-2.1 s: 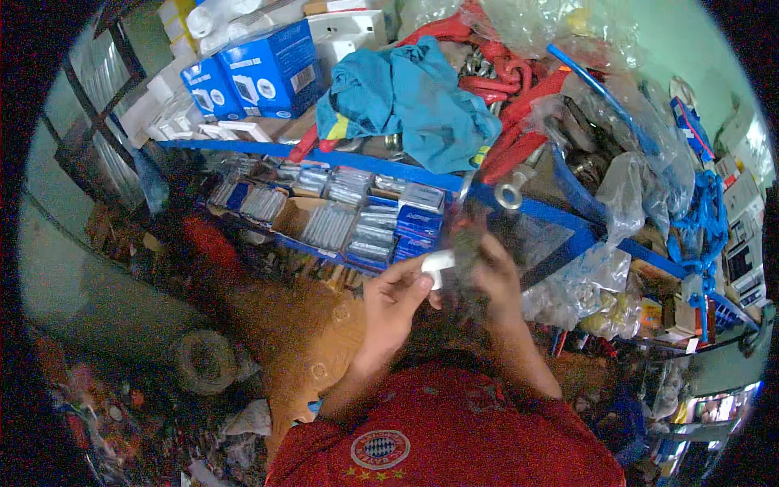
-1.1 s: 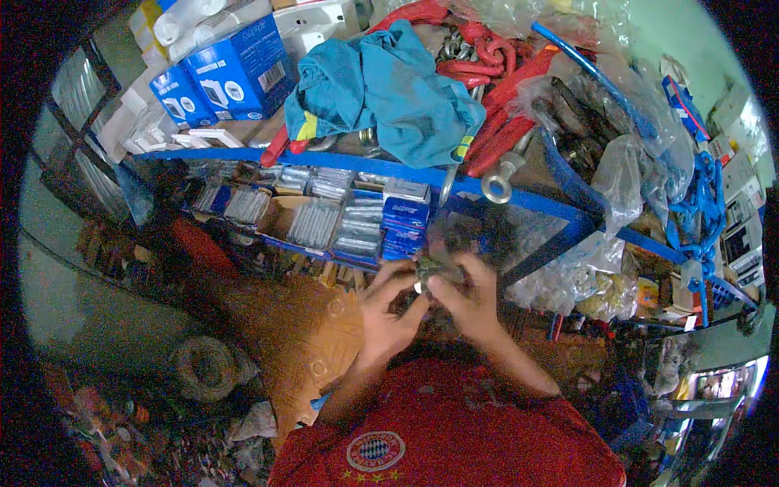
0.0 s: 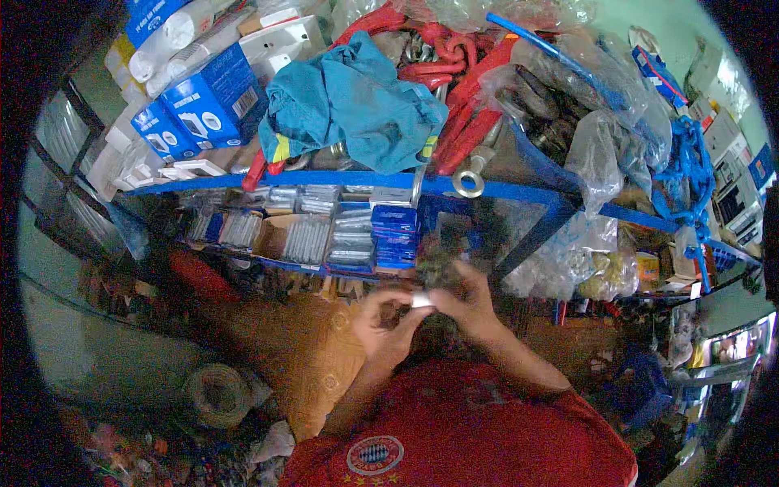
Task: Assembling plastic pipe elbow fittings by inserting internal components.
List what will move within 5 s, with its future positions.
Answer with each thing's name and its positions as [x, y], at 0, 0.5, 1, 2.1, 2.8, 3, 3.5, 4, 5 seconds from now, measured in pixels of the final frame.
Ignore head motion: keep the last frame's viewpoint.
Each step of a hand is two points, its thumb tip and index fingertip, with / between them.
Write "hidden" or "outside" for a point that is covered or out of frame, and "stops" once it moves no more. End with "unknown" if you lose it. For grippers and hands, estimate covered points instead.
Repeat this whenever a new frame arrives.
dark camouflage rag: [439, 270] [466, 279] [457, 274] [458, 277] [470, 303] [465, 330] [461, 316] [474, 299] [384, 267]
white plastic pipe elbow: [421, 298] [445, 289] [428, 287] [435, 299] [451, 295] [456, 291] [441, 306] [453, 303] [364, 287]
left hand: [425, 308]/[408, 295] [433, 298]/[427, 279] [424, 295]/[422, 279] [448, 305]/[429, 295] [452, 298]/[442, 297] [455, 307]/[448, 286] [440, 319]/[439, 289] [452, 314]/[450, 285] [365, 292]/[368, 273]
right hand: [430, 289]/[430, 275] [465, 268]/[469, 261] [447, 309]/[454, 287] [459, 302]/[463, 277] [456, 321]/[456, 289] [465, 300]/[455, 291] [452, 324]/[439, 304] [463, 327]/[454, 298] [382, 297]/[377, 260]

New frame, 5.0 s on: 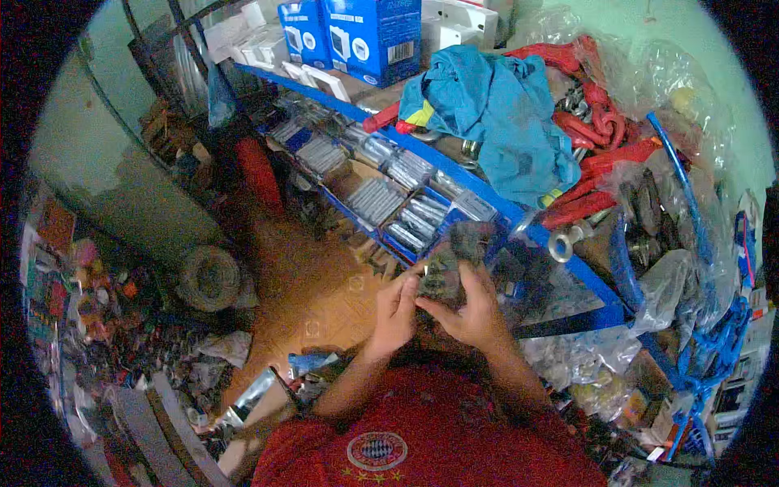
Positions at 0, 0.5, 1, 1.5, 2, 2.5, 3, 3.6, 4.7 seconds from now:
dark camouflage rag: [448, 270] [414, 251] [429, 268] [426, 259] [433, 284] [455, 273] [501, 309] [564, 389] [578, 442]
white plastic pipe elbow: [417, 275] [394, 259] [414, 276] [399, 270] [413, 266] [431, 286] [494, 343] [553, 394] hidden
left hand: [416, 280]/[428, 265] [380, 257]/[402, 256] [400, 258]/[422, 266] [395, 247]/[408, 248] [396, 245]/[408, 248] [426, 266]/[430, 264] [475, 309]/[476, 300] [553, 391]/[553, 385] [572, 358]/[578, 354]
right hand: [430, 295]/[446, 261] [389, 280]/[414, 242] [435, 245]/[433, 244] [404, 281]/[420, 257] [446, 254]/[433, 249] [444, 267]/[448, 262] [496, 307]/[500, 306] [571, 390]/[567, 384] [585, 437]/[591, 431]

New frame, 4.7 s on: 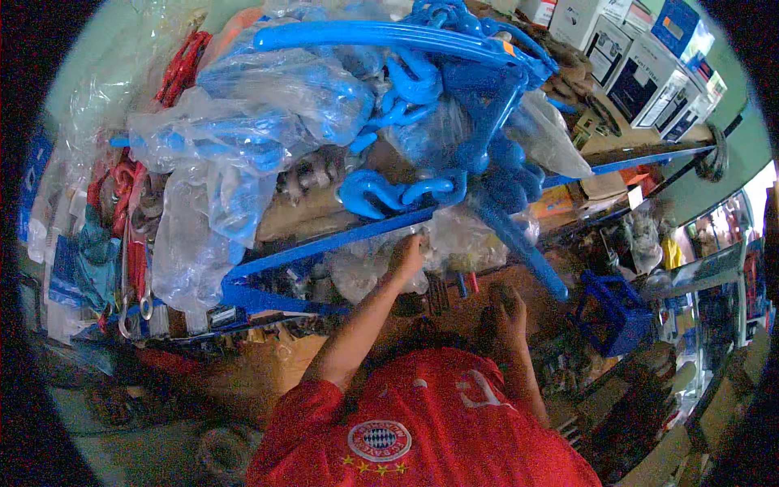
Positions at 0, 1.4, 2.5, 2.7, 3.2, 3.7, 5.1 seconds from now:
dark camouflage rag: [497, 310] [462, 301] [209, 356] [186, 351] [161, 366] [186, 358] [200, 355]
white plastic pipe elbow: hidden [402, 265] [210, 379] [186, 372] [158, 372] [164, 360] [170, 363]
left hand: [421, 247]/[421, 239] [406, 277]/[403, 264] [212, 378]/[209, 374] [189, 373]/[186, 369] [157, 375]/[161, 371] [157, 367]/[164, 362] [169, 376]/[169, 366]
right hand: [498, 300]/[500, 288] [472, 278]/[458, 268] [225, 380]/[208, 359] [183, 354]/[180, 343] [162, 370]/[159, 359] [172, 324]/[173, 326] [185, 326]/[183, 326]

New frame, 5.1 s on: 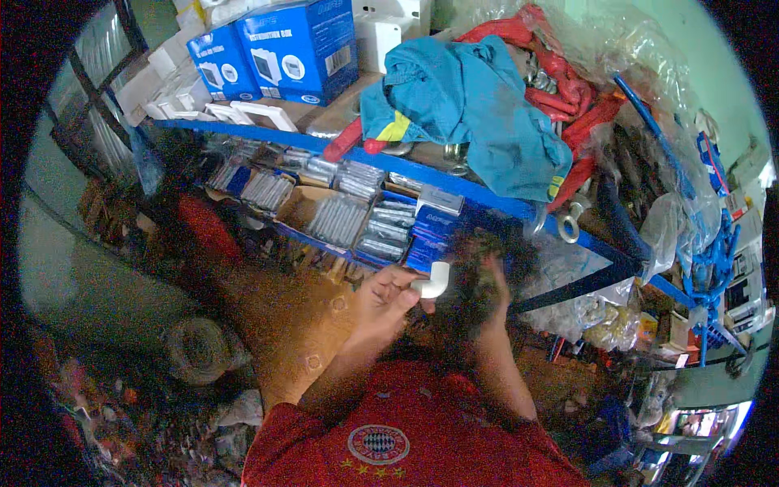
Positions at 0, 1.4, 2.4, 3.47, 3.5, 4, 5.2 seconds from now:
dark camouflage rag: [472, 295] [463, 289] [438, 322] [437, 326] [436, 327] [438, 325] [454, 325]
white plastic pipe elbow: [435, 282] [442, 290] hidden hidden hidden [420, 314] [445, 312]
left hand: [415, 295]/[418, 281] [435, 303]/[432, 291] [418, 320]/[426, 312] [423, 315]/[424, 310] [421, 314]/[422, 309] [424, 316]/[422, 308] [439, 315]/[439, 308]
right hand: [489, 256]/[462, 250] [446, 300]/[453, 292] [442, 313]/[446, 312] [443, 310]/[448, 304] [441, 312]/[445, 305] [434, 316]/[442, 310] [466, 304]/[464, 299]

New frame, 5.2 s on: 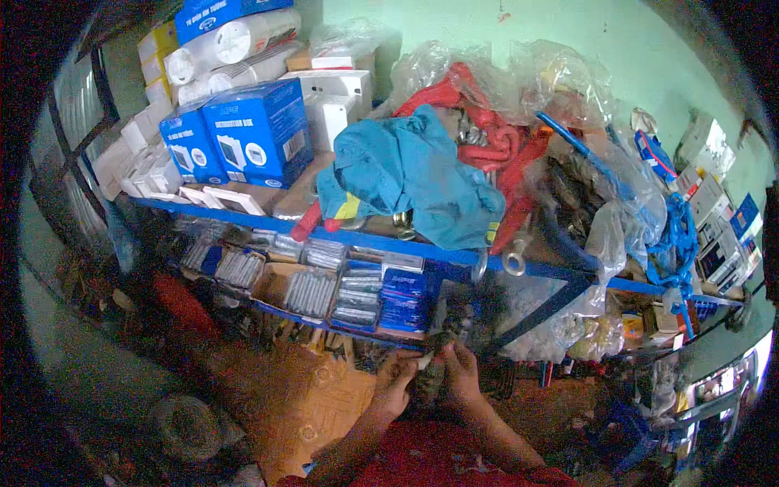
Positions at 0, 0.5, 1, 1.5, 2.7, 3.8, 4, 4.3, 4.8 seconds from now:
dark camouflage rag: [433, 373] [435, 368] [444, 367] [424, 360] [543, 389] [573, 378] [588, 375] [600, 378] [597, 380]
white plastic pipe elbow: [422, 362] [420, 363] [416, 346] hidden [554, 373] [587, 359] [572, 343] hidden hidden
left hand: [417, 366]/[416, 359] [420, 366]/[418, 359] [416, 361]/[409, 343] [406, 375]/[411, 355] [547, 377]/[554, 368] [581, 363]/[583, 357] [576, 343]/[573, 339] [570, 322]/[565, 318] [558, 330]/[557, 320]
right hand: [440, 352]/[438, 347] [443, 345]/[439, 345] [452, 351]/[455, 332] [432, 360]/[439, 352] [545, 386]/[534, 373] [584, 356]/[574, 369] [604, 354]/[594, 362] [617, 363]/[608, 369] [610, 368]/[606, 366]

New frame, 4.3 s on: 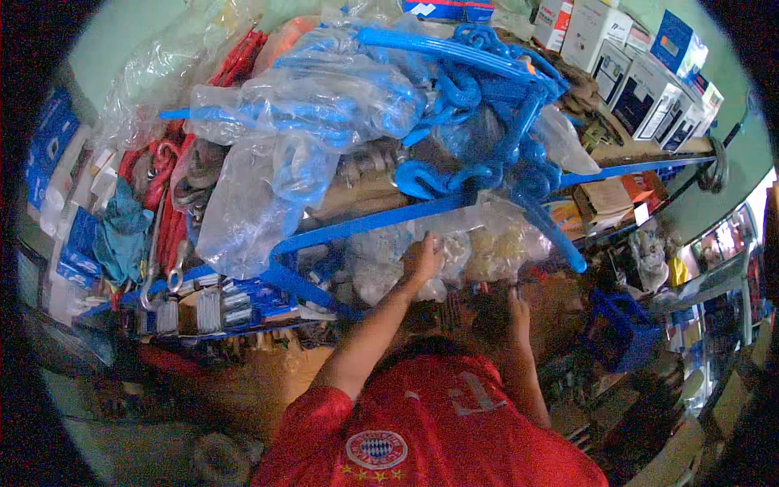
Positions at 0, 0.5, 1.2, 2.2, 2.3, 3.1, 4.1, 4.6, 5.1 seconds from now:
dark camouflage rag: [492, 317] [491, 318] [337, 348] [204, 360] [206, 350] [174, 352] [156, 345] [159, 345] [159, 356]
white plastic pipe tee: hidden hidden [251, 334] [201, 366] [198, 360] [178, 353] [146, 346] stops
left hand: [443, 248]/[436, 245] [437, 260]/[431, 249] [246, 346]/[243, 333] [208, 370]/[197, 365] [207, 370]/[196, 364] [180, 357]/[172, 348] [151, 350]/[142, 341] [148, 351]/[138, 336] [142, 348]/[141, 338]
right hand: [513, 291]/[502, 301] [501, 301]/[505, 294] [349, 331]/[340, 314] [185, 349]/[187, 343] [178, 330]/[183, 330] [167, 349]/[160, 333] [148, 339]/[149, 329] [150, 312]/[148, 309] [155, 338]/[145, 314]

